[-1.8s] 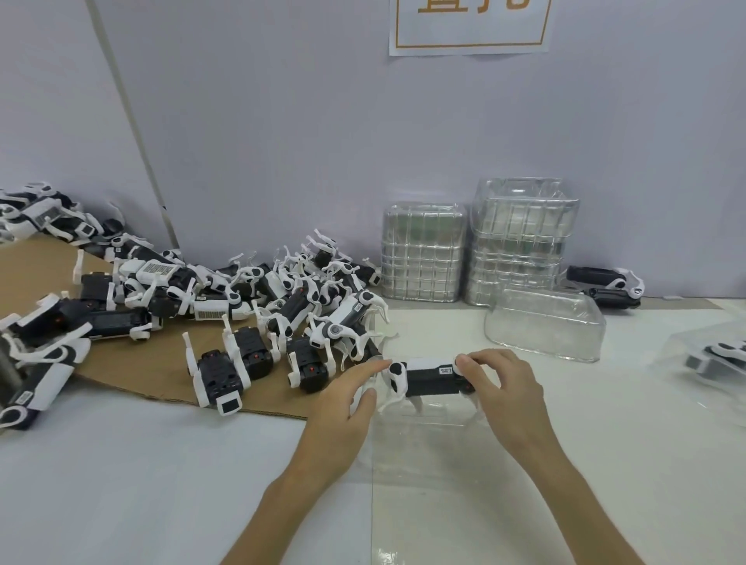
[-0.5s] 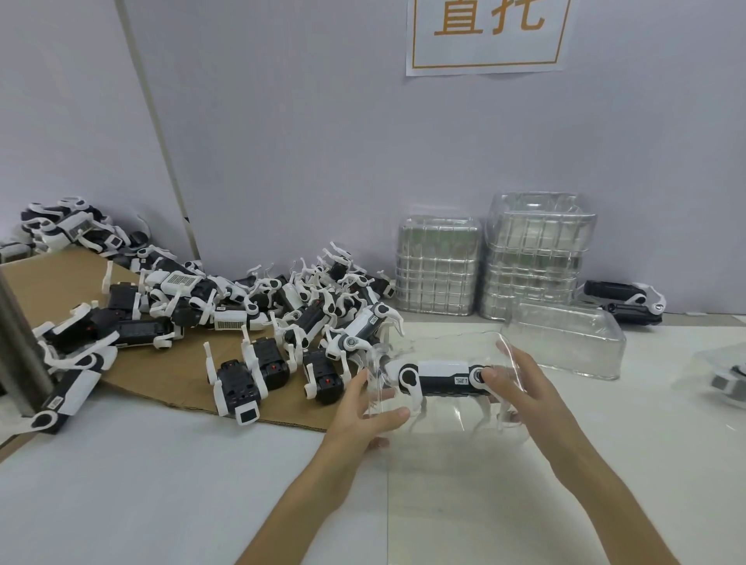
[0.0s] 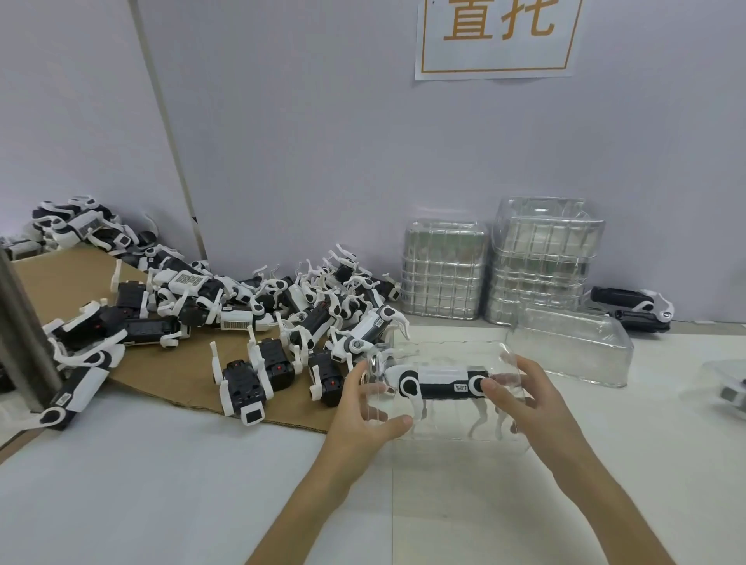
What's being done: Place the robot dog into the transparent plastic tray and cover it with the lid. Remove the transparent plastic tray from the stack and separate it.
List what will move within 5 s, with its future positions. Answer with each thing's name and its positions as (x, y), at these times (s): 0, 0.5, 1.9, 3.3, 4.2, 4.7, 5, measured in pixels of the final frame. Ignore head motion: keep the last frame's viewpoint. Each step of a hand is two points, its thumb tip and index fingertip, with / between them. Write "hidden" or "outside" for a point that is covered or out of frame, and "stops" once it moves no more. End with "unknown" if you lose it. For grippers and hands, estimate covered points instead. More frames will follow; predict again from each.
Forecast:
black and white robot dog: (441, 383) (437, 399) (446, 418) (716, 418) stops
transparent plastic tray: (443, 394) (440, 406) (451, 447) (700, 417) stops
small stack of nested transparent trays: (570, 344) (570, 344) (570, 344) (570, 344) (444, 373) (418, 386) (415, 391)
left hand: (411, 416)/(372, 356) (411, 405)/(370, 372) (399, 406)/(400, 387) (344, 381)/(352, 377) (421, 404)/(424, 399) (420, 405)/(432, 400) (419, 413)/(419, 413)
right hand: (486, 383)/(494, 352) (478, 393)/(487, 379) (432, 399)/(427, 419) (662, 396)/(649, 380) (454, 366)/(457, 353) (420, 415)/(435, 390) (418, 413)/(430, 387)

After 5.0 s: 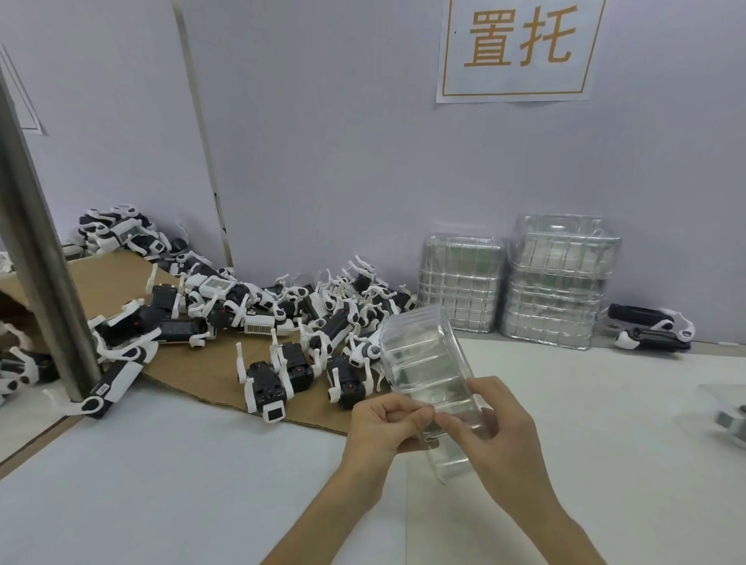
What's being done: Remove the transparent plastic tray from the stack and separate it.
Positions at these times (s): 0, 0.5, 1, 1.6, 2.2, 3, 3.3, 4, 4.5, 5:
left hand: (436, 415)/(435, 415) (430, 404)/(455, 395) (427, 406)/(440, 396) (434, 402)/(438, 404) (446, 418)/(453, 408) (409, 374)/(433, 365) (412, 380)/(432, 364) (414, 380)/(433, 363) (427, 403)/(427, 369) (442, 414)/(452, 415)
right hand: (435, 414)/(447, 390) (453, 404)/(459, 373) (440, 412)/(455, 380) (433, 412)/(437, 404) (437, 414)/(436, 407) (454, 405)/(445, 399) (456, 405)/(446, 397) (458, 406)/(448, 398) (450, 411)/(447, 406) (422, 457)/(454, 353)

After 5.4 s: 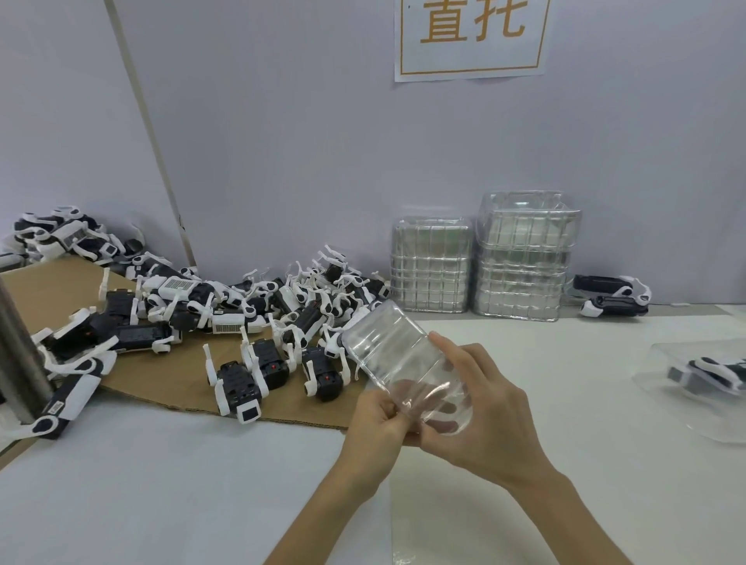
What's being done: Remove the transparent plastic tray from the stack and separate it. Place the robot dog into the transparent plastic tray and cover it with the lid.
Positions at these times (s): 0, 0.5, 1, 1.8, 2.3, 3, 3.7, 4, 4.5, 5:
transparent plastic tray: hidden (372, 351) (382, 347) (420, 363) (417, 334) (438, 335) (460, 369) (484, 357) (481, 427) (471, 430)
small stack of nested transparent trays: (408, 368) (624, 307) (522, 371) (506, 326) stops
black and white robot dog: (323, 373) (323, 373) (323, 373) (323, 373) (323, 373) (323, 373) (323, 373) (323, 373) (322, 370) (332, 325)
left hand: (434, 388)/(444, 388) (368, 378)/(382, 382) (369, 373)/(384, 378) (427, 402)/(436, 417) (415, 396)/(424, 397) (360, 361)/(377, 373) (418, 387)/(420, 411) (355, 370)/(352, 364) (310, 372)/(318, 379) (339, 356)/(344, 351)
right hand: (419, 423)/(430, 332) (581, 335)/(672, 286) (518, 414)/(498, 360) (426, 416)/(441, 402) (443, 399)/(449, 382) (457, 395)/(448, 371) (455, 386)/(462, 374) (487, 370)/(488, 359) (465, 385)/(469, 394) (465, 341)/(456, 336)

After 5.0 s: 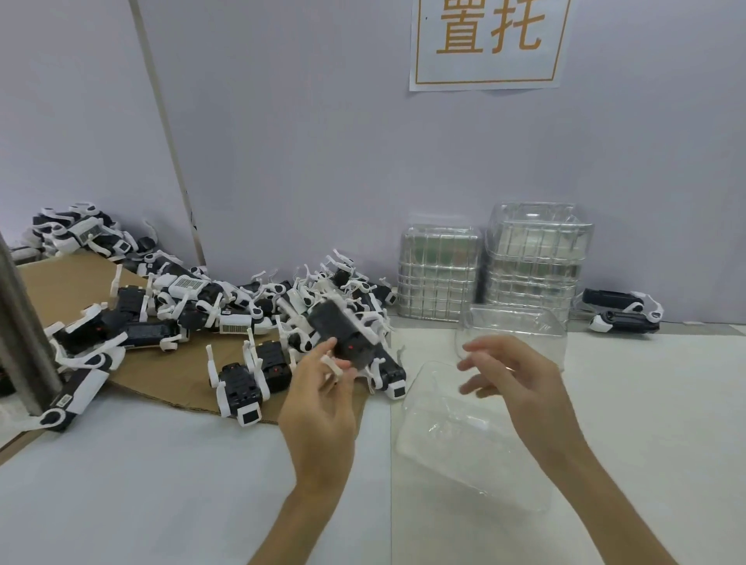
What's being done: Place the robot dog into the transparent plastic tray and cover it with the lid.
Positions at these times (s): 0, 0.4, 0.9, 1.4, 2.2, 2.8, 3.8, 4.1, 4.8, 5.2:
transparent plastic tray: (476, 440) (476, 440) (476, 437) (476, 441) (477, 448) (477, 460) (459, 480) stops
black and white robot dog: (339, 331) (421, 354) (497, 336) (478, 401) (477, 410) (469, 415) (442, 424) (436, 421) (442, 427) (448, 437)
left hand: (345, 362)/(350, 358) (420, 410)/(418, 403) (429, 430)/(427, 394) (425, 427)/(424, 397) (432, 430)/(427, 402) (426, 412)/(415, 436) (410, 436)/(423, 401) (409, 441)/(412, 401) (409, 432)/(415, 403) (407, 436)/(416, 409)
right hand: (472, 353)/(463, 347) (443, 347)/(420, 340) (512, 353)/(502, 318) (492, 412)/(471, 383) (501, 417)/(471, 394) (466, 423)/(465, 395) (442, 429)/(442, 421) (422, 423)/(401, 400) (430, 425)/(432, 422) (448, 423)/(435, 405)

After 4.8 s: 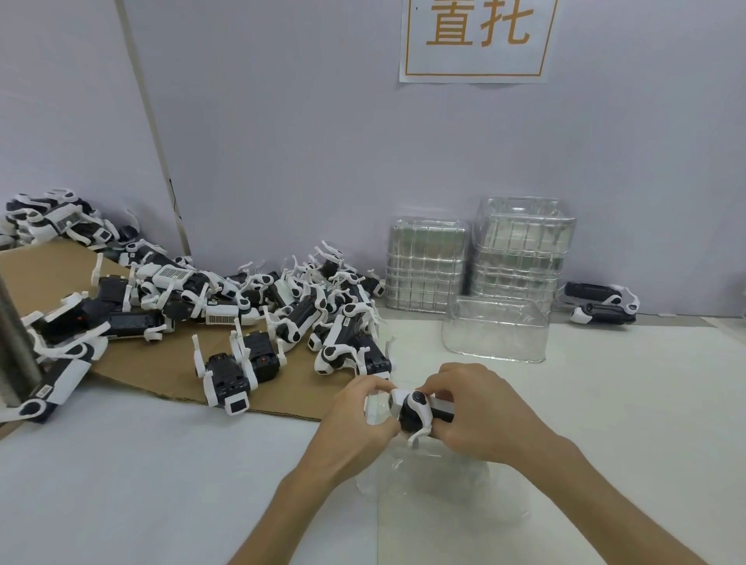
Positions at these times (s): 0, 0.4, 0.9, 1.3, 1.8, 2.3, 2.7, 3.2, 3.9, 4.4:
transparent plastic tray: (443, 466) (442, 462) (445, 464) (440, 460) (440, 446) (447, 384) (447, 392) (450, 396) (458, 448) (461, 451)
black and white robot dog: (428, 414) (434, 423) (436, 419) (436, 420) (436, 418) (444, 380) (442, 383) (449, 396) (456, 413) (452, 417)
left hand: (396, 418)/(402, 391) (394, 422)/(403, 397) (398, 422)/(402, 394) (399, 420)/(395, 397) (382, 390)/(378, 391) (426, 411)/(377, 339) (423, 415)/(363, 346) (429, 404)/(368, 346) (440, 431)/(457, 421) (444, 432)/(458, 426)
right hand: (416, 411)/(419, 409) (434, 410)/(422, 392) (418, 421)/(409, 400) (420, 417)/(417, 400) (494, 383)/(492, 378) (477, 403)/(498, 339) (482, 404)/(505, 348) (487, 397)/(498, 380) (459, 419)/(482, 412) (453, 432)/(472, 427)

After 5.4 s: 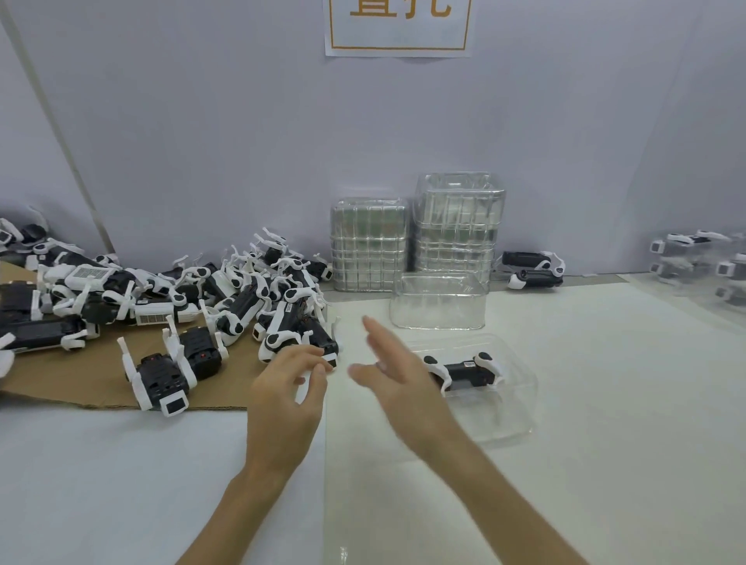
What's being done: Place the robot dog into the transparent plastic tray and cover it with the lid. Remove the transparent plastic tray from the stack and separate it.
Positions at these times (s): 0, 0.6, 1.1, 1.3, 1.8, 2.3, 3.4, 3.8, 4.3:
transparent plastic tray: (464, 396) (650, 326) (672, 305) (672, 305) hidden hidden hidden hidden hidden
small stack of nested transparent trays: (438, 301) (438, 301) (438, 301) (438, 301) (426, 326) (380, 333) (335, 349) (342, 346) (325, 344)
black and white robot dog: (460, 373) (640, 316) (679, 301) (679, 301) hidden hidden hidden hidden hidden
left hand: (319, 363)/(333, 366) (321, 362)/(335, 371) (367, 426)/(366, 388) (367, 427)/(368, 388) (370, 428)/(368, 388) (353, 369)/(363, 367) (344, 370)/(352, 366) (342, 356)/(359, 362) (348, 368)/(372, 357)
right hand: (341, 373)/(358, 316) (483, 366)/(484, 335) (461, 363)/(455, 355) (432, 311)/(434, 286) (415, 318)/(422, 312) (390, 325)/(396, 323) (351, 380)/(352, 353) (354, 371)/(365, 349) (355, 372)/(354, 367)

